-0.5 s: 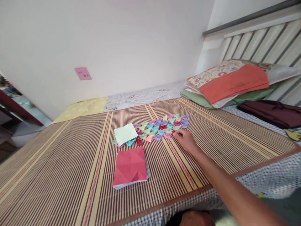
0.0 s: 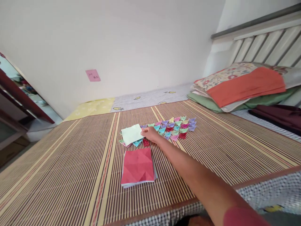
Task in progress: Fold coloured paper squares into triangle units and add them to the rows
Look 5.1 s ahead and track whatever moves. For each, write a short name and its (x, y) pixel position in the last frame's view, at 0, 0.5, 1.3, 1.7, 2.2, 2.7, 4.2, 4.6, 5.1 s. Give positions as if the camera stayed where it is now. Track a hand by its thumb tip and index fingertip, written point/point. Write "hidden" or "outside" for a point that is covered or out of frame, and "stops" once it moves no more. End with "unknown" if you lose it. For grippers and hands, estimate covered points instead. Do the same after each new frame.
pale green paper square: (132, 134) (130, 142) outside hidden hidden hidden hidden hidden hidden
right hand: (137, 130)/(138, 128) (147, 138)/(141, 137) unknown

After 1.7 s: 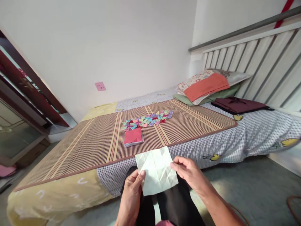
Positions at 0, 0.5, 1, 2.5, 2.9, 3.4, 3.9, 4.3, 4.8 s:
pale green paper square: (157, 170) (147, 164) (145, 169) (148, 165) (145, 163) (140, 164) (141, 161) (142, 161) (140, 164)
left hand: (146, 171)/(149, 176) (136, 170)/(135, 176) (146, 170)/(145, 170) (154, 166)/(154, 167) (149, 164)/(148, 168) (145, 163)/(144, 162) (147, 164)/(148, 165) (147, 165)/(151, 167) (148, 165)/(150, 171)
right hand: (168, 163)/(176, 171) (162, 163)/(169, 171) (161, 171)/(164, 176) (161, 159)/(166, 164) (159, 160)/(162, 162) (163, 162)/(157, 155) (157, 162)/(157, 168) (157, 160)/(161, 169) (155, 163)/(160, 171)

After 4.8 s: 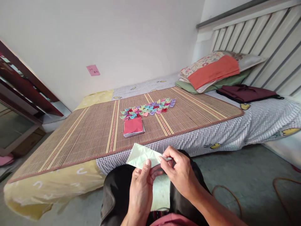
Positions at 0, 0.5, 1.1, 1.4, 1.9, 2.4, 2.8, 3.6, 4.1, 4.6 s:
pale green paper square: (144, 157) (144, 157) (146, 158) (146, 157) (150, 154) (151, 158) (159, 161) (155, 164) (152, 163) (151, 163)
left hand: (154, 159)/(156, 165) (155, 159)/(158, 164) (153, 159)/(153, 158) (154, 159)/(155, 164) (155, 161)/(154, 165) (159, 164)/(158, 171) (151, 158)/(162, 179) (153, 160)/(152, 165) (149, 158)/(146, 159) (149, 159)/(148, 158)
right hand: (161, 156)/(167, 165) (161, 156)/(166, 164) (167, 155)/(167, 156) (163, 157)/(165, 162) (159, 160)/(167, 169) (158, 162)/(162, 168) (163, 159)/(168, 167) (167, 166)/(160, 174) (165, 159)/(164, 162) (173, 155)/(168, 152)

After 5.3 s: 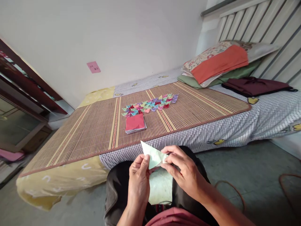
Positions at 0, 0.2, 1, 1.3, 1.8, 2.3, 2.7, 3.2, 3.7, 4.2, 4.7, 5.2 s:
pale green paper square: (154, 156) (155, 155) (156, 156) (156, 156) (155, 158) (155, 160) (158, 159) (159, 163) (161, 165) (159, 164) (161, 164) (160, 158)
left hand: (151, 154)/(152, 158) (155, 156)/(155, 159) (157, 159)/(159, 163) (158, 158)/(160, 160) (160, 161)/(162, 161) (158, 158)/(158, 158) (163, 161)/(163, 162) (165, 164)/(162, 168) (165, 166)/(167, 164) (161, 163)/(161, 168) (165, 165)/(166, 164) (165, 160)/(163, 160)
right hand: (163, 162)/(165, 168) (165, 158)/(169, 166) (166, 157)/(170, 166) (166, 158)/(170, 167) (166, 161)/(171, 170) (169, 154)/(168, 154) (157, 165)/(165, 166) (160, 160)/(170, 168) (160, 166)/(177, 171) (170, 155)/(182, 171) (167, 159)/(178, 167) (158, 163)/(162, 169)

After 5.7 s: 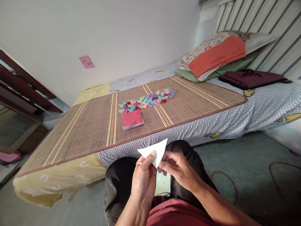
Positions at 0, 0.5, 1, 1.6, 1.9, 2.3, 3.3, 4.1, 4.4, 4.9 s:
pale green paper square: (155, 151) (155, 150) (155, 150) (157, 150) (157, 151) (157, 153) (164, 157) (164, 157) (164, 158) (166, 166)
left hand: (158, 151)/(158, 155) (157, 149)/(159, 153) (157, 149)/(157, 149) (160, 150)/(160, 152) (161, 151)/(160, 150) (160, 152)/(158, 152) (168, 156)/(167, 157) (167, 155)/(165, 159) (170, 158)/(167, 165) (176, 173)/(175, 178)
right hand: (157, 163)/(160, 170) (157, 159)/(161, 168) (158, 163)/(161, 168) (158, 158)/(168, 169) (158, 162)/(163, 167) (159, 163)/(166, 170) (167, 156)/(181, 164) (176, 153)/(173, 150) (169, 156)/(172, 160) (170, 159)/(172, 166)

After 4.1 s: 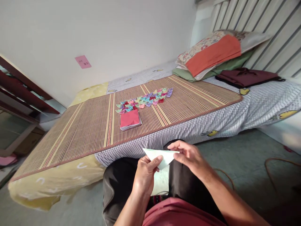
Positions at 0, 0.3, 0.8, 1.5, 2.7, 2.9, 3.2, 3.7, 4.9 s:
pale green paper square: (161, 157) (161, 158) (163, 166) (160, 157) (167, 164) (168, 166) (163, 165) (165, 167) (154, 162)
left hand: (164, 155)/(163, 159) (166, 158)/(164, 165) (173, 173)/(172, 177) (163, 169)/(160, 176) (171, 163)/(168, 163) (164, 158)/(161, 164) (152, 152)/(155, 168) (155, 170)/(162, 161) (154, 162)/(151, 166)
right hand: (172, 153)/(170, 150) (166, 155)/(169, 160) (166, 159)/(169, 166) (162, 151)/(167, 157) (170, 160)/(176, 167) (167, 160)/(174, 166) (164, 159)/(170, 165) (163, 156)/(167, 164) (161, 160)/(159, 167)

